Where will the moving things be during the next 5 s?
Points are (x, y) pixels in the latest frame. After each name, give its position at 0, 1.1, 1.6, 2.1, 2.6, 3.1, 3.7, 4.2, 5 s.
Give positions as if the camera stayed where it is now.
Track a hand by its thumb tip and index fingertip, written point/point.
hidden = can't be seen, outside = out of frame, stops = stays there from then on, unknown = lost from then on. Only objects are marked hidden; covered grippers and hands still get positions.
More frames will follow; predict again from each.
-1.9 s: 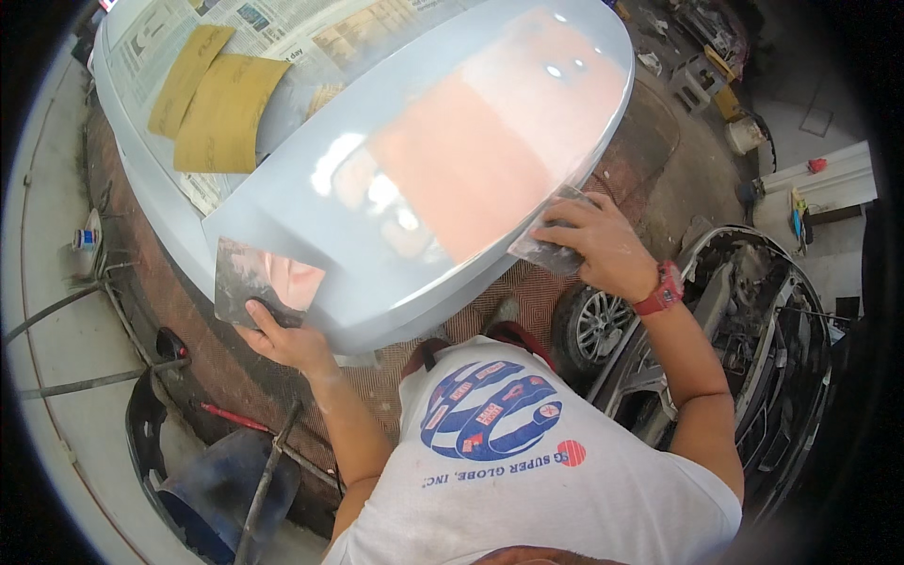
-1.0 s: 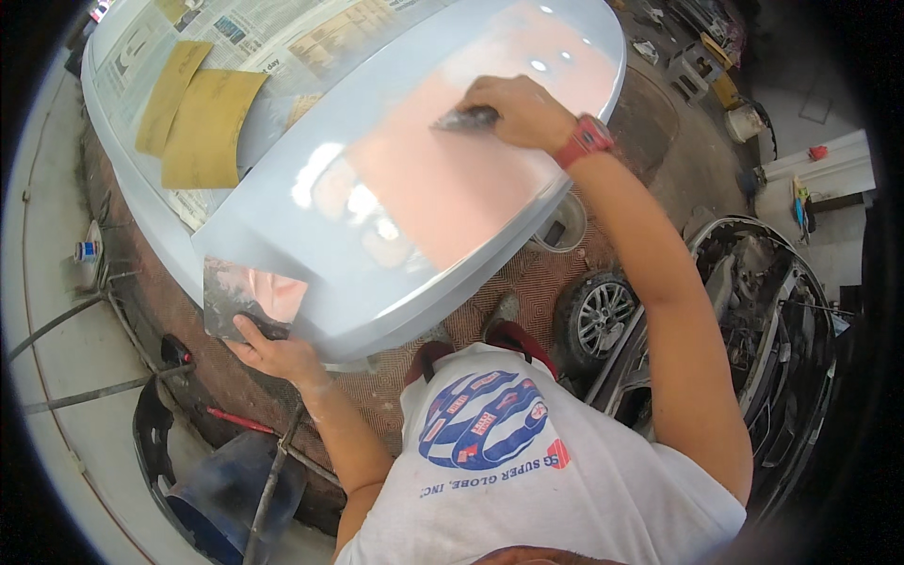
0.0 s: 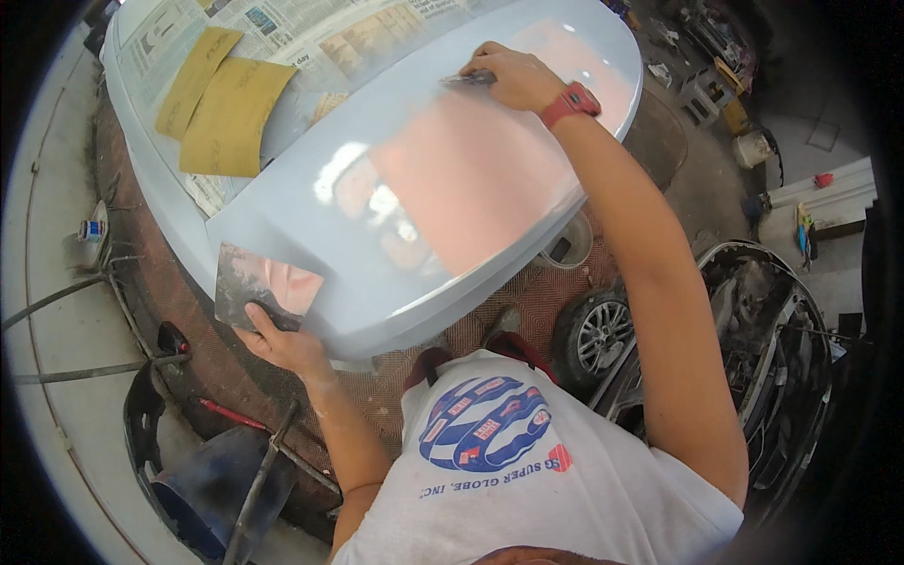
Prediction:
metal putty spreader: (264, 287) (266, 288) (266, 289) (263, 288) (267, 285) (266, 285) (283, 290) (542, 309) (604, 323)
metal putty spreader: (470, 79) (529, 130) (469, 112) (558, 235) (485, 72) (505, 122) (629, 229) (620, 302) (641, 320)
left hand: (245, 307)/(235, 292) (251, 306)/(237, 294) (248, 306)/(235, 293) (251, 308)/(234, 301) (246, 303)/(233, 289) (246, 306)/(234, 291) (266, 303)/(262, 283) (535, 306)/(526, 277) (598, 324)/(590, 300)
right hand: (501, 81)/(469, 72) (554, 135)/(525, 114) (499, 109)/(472, 105) (584, 252)/(554, 230) (516, 76)/(490, 66) (531, 113)/(510, 111) (622, 252)/(620, 222) (623, 314)/(618, 279) (644, 332)/(646, 316)

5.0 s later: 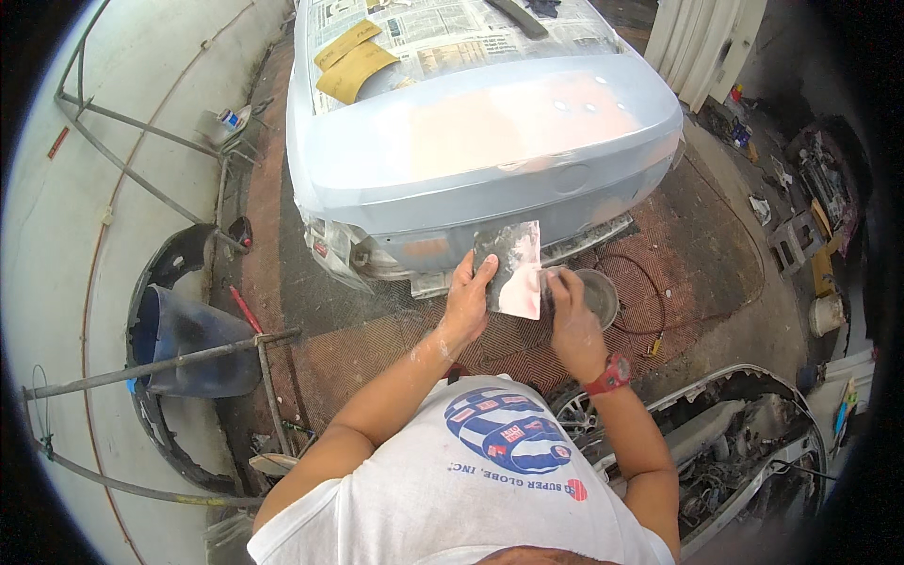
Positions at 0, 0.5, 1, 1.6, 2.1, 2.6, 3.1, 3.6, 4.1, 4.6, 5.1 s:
metal putty spreader: (508, 268) (509, 273) (496, 274) (490, 257) (489, 254) (491, 283) (473, 265) (494, 298) (503, 302) (519, 305) (521, 302)
metal putty spreader: (552, 288) (583, 283) (570, 289) (515, 296) (539, 305) (549, 330) (536, 314) (554, 315) (592, 348) (573, 314) (579, 293)
left hand: (495, 254)/(504, 243) (494, 262)/(503, 258) (486, 265)/(479, 255) (475, 254)/(480, 244) (468, 246)/(467, 232) (488, 270)/(500, 266) (460, 254)/(458, 241) (484, 282)/(487, 275) (488, 287)/(497, 281) (502, 287)/(511, 290) (501, 279)/(487, 268)
right hand: (560, 316)/(551, 276) (581, 297)/(581, 264) (574, 319)/(562, 282) (526, 334)/(510, 301) (548, 312)/(543, 281) (562, 320)/(562, 294) (516, 342)/(500, 319) (561, 339)/(559, 305) (601, 349)/(598, 333) (580, 320)/(580, 299) (577, 319)/(559, 282)

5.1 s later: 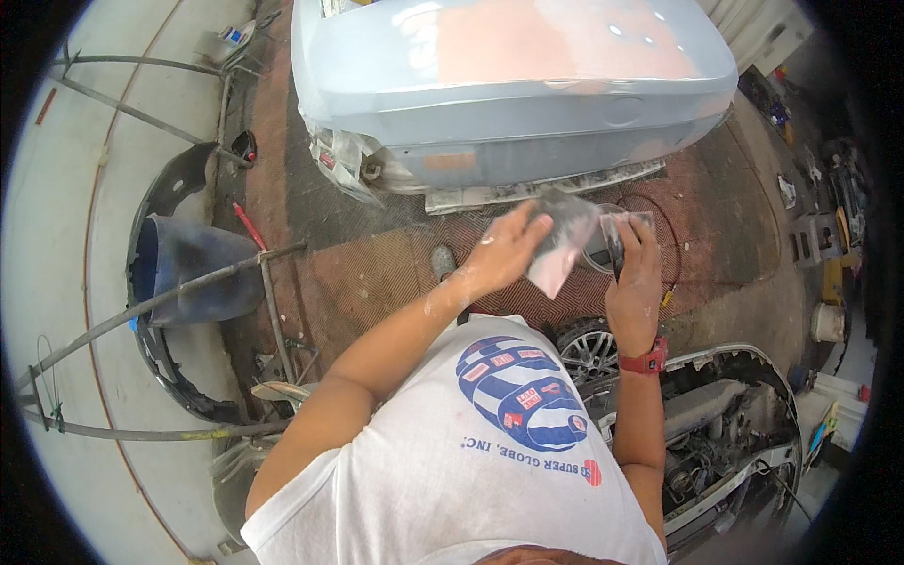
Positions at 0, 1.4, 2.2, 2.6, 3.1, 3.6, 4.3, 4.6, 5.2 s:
metal putty spreader: (559, 240) (415, 141) (340, 38) stops
metal putty spreader: (626, 243) (609, 229) (452, 21) (456, 9) (405, 33) (454, 12) (464, 7) (424, 26) (456, 2)
left hand: (542, 212)/(524, 195) (386, 136)/(392, 126) (320, 40)/(331, 35) (324, 37)/(340, 35) stops
right hand: (618, 271)/(607, 227) (608, 250)/(617, 214) (451, 24)/(467, 10) (458, 10)/(468, 13) (411, 36)/(417, 35) (458, 10)/(463, 11) (467, 2)/(471, 3) (429, 23)/(431, 22) (457, 6)/(458, 1)

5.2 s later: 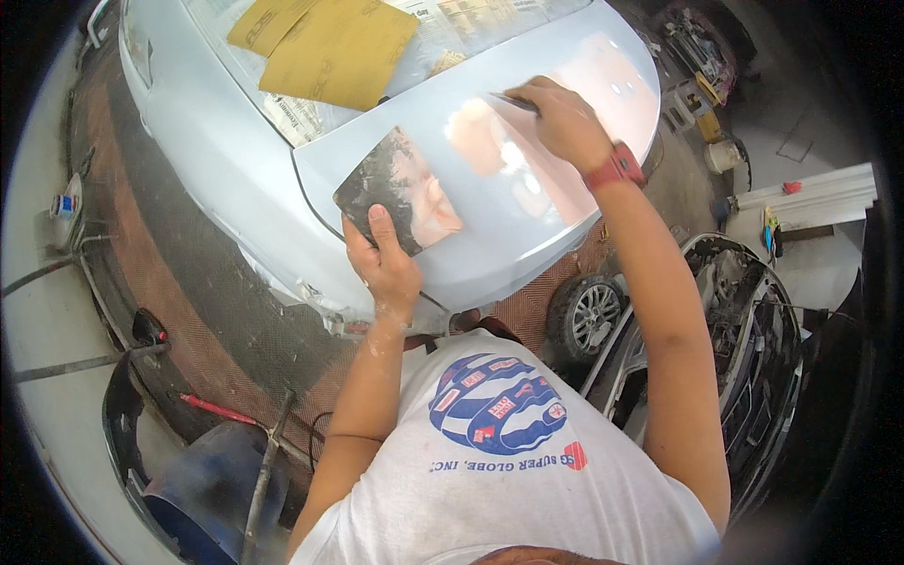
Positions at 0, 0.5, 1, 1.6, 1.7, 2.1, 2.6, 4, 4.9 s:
metal putty spreader: (398, 191) (395, 192) (397, 191) (444, 196) (442, 193) (381, 190) stops
metal putty spreader: (514, 102) (482, 148) (546, 185) (562, 233) (565, 229) (581, 202) (562, 219) (561, 225) (566, 242)
left hand: (374, 208)/(368, 185) (373, 210)/(367, 185) (371, 208)/(365, 184) (416, 199)/(419, 182) (421, 198)/(417, 182) (353, 203)/(349, 184) (361, 204)/(352, 185) stops
right hand: (523, 110)/(511, 98) (497, 145)/(479, 140) (572, 195)/(535, 169) (569, 263)/(543, 224) (566, 262)/(533, 227) (586, 228)/(549, 200) (575, 238)/(533, 223) (577, 252)/(537, 231) (583, 271)/(548, 244)

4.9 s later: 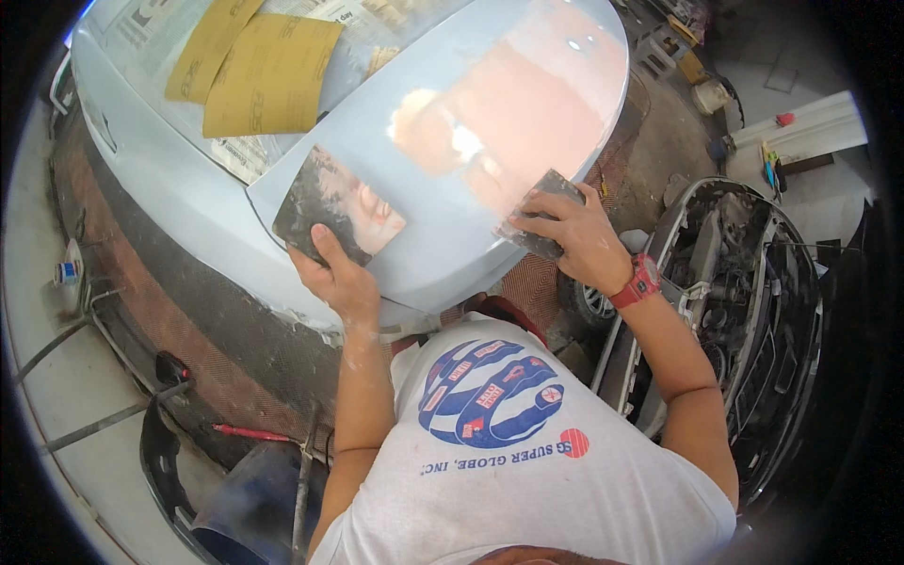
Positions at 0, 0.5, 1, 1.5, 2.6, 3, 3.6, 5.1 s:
metal putty spreader: (338, 208) (406, 201) (348, 208) (348, 209) (350, 209) (351, 212) (512, 260) (608, 166)
metal putty spreader: (541, 215) (507, 220) (454, 76) (541, 169) (594, 134) (587, 208) (618, 229) (648, 200)
left hand: (316, 226)/(306, 208) (376, 200)/(381, 172) (321, 226)/(312, 205) (323, 229)/(312, 207) (326, 222)/(311, 203) (324, 222)/(309, 204) (500, 242)/(491, 227) (613, 163)/(586, 144)
right hand: (566, 242)/(521, 221) (528, 246)/(491, 221) (471, 83)/(451, 72) (556, 191)/(520, 175) (605, 158)/(595, 130) (592, 239)/(586, 205) (626, 218)/(613, 194) (656, 210)/(638, 180)

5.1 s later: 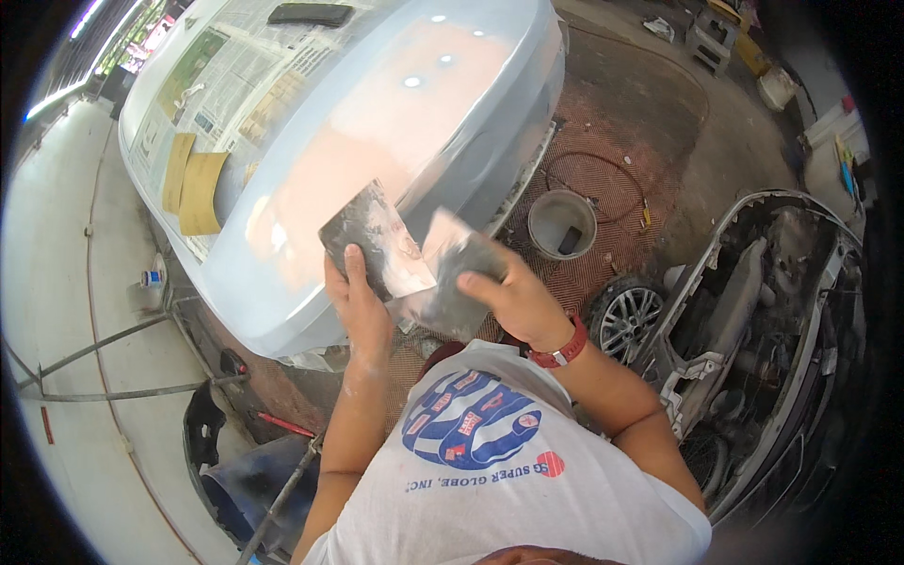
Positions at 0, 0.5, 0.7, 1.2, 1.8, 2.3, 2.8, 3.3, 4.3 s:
metal putty spreader: (377, 243) (396, 239) (406, 242) (430, 267) (399, 276) (379, 247) (402, 260) (417, 307) (408, 390)
metal putty spreader: (455, 274) (500, 268) (488, 251) (475, 248) (461, 238) (430, 254) (488, 254) (421, 371) (446, 365)
left hand: (350, 246)/(347, 226) (384, 246)/(368, 225) (416, 262)/(369, 240) (450, 286)/(441, 260) (438, 300)/(423, 278) (395, 275)/(392, 252) (411, 282)/(402, 258) (406, 354)/(409, 311) (425, 400)/(425, 397)
right hand: (462, 288)/(447, 247) (509, 251)/(505, 235) (501, 241)/(500, 230) (488, 235)/(488, 219) (467, 240)/(475, 207) (436, 255)/(447, 226) (491, 254)/(490, 231) (436, 366)/(425, 327) (457, 362)/(460, 333)

